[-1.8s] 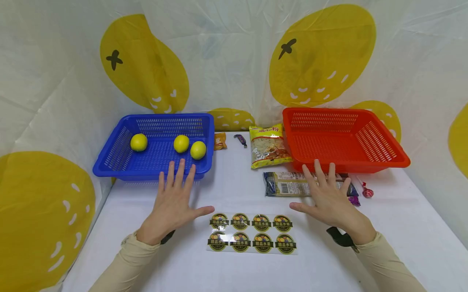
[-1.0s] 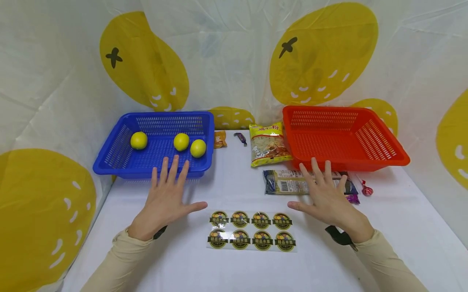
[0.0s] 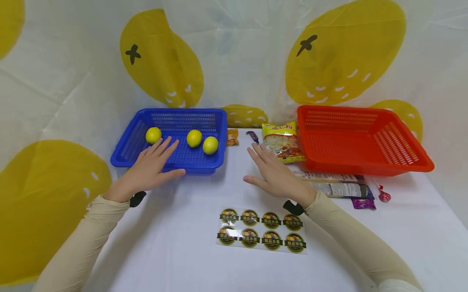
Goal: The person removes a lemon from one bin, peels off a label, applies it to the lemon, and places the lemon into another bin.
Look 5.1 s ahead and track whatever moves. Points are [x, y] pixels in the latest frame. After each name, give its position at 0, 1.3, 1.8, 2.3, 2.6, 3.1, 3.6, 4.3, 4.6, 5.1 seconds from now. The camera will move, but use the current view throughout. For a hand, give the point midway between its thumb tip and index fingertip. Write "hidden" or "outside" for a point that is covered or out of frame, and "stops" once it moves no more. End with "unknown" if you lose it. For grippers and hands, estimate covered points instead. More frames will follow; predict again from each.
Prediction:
yellow lemon: [211, 145] [211, 145] [211, 145] [211, 146] [210, 147] [210, 147] [204, 141] [198, 145] [211, 156] [235, 172]
left hand: [185, 156] [208, 139] [215, 144] [217, 146] [217, 146] [217, 147] [212, 142] [205, 146] [217, 157] [241, 174]

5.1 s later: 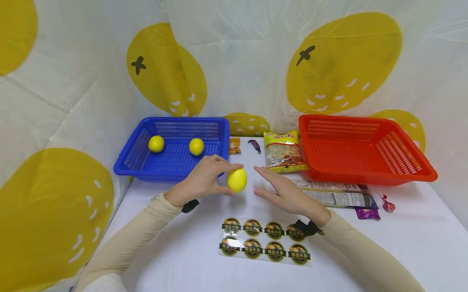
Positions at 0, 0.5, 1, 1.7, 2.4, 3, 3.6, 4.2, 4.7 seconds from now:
yellow lemon: [237, 180] [254, 195] [256, 195] [256, 194] [254, 193] stops
left hand: [243, 182] [260, 198] [264, 198] [263, 195] [258, 195] [251, 194] [252, 194] [251, 192] [239, 205]
right hand: [259, 179] [268, 191] [268, 192] [267, 191] [262, 193] [263, 191] [263, 191] [265, 189] [277, 206]

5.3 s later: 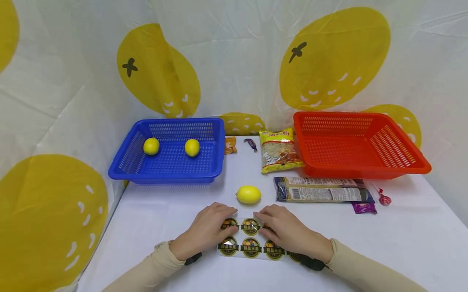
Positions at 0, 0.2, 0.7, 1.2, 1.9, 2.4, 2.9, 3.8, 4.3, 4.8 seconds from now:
left hand: [242, 221] [246, 223] [251, 225] [254, 227] [254, 231] [252, 232] [252, 231] [249, 226] stops
right hand: [262, 225] [263, 226] [264, 229] [264, 231] [264, 231] [264, 231] [263, 230] [255, 193] stops

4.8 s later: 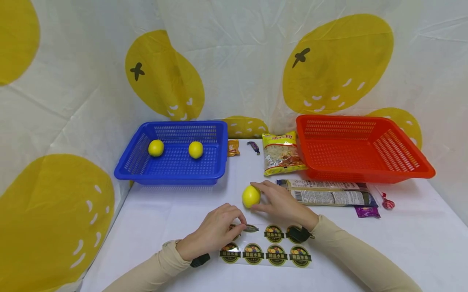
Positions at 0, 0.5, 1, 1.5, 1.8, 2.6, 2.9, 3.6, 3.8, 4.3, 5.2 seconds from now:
round black and gold sticker: [250, 229] [249, 218] [249, 202] [250, 198] stops
left hand: [250, 228] [248, 218] [250, 202] [251, 196] [253, 193] [254, 193] [256, 195] [256, 196] [257, 197] [254, 198] [253, 200]

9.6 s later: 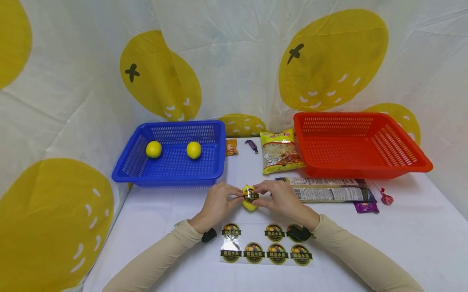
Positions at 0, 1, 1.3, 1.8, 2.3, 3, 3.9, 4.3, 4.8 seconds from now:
yellow lemon: [249, 198] [249, 199] [249, 198] [251, 198] [251, 198] [271, 193] [354, 162] [360, 147] [348, 139]
round black and gold sticker: [250, 195] [251, 195] [251, 194] [251, 195] [251, 195] [271, 191] [356, 158] [360, 142] [349, 134]
left hand: [249, 198] [251, 199] [250, 198] [250, 199] [250, 198] [259, 186] [307, 167] [314, 158] [316, 157]
right hand: [257, 198] [257, 198] [256, 197] [253, 200] [252, 200] [274, 196] [357, 164] [363, 148] [350, 138]

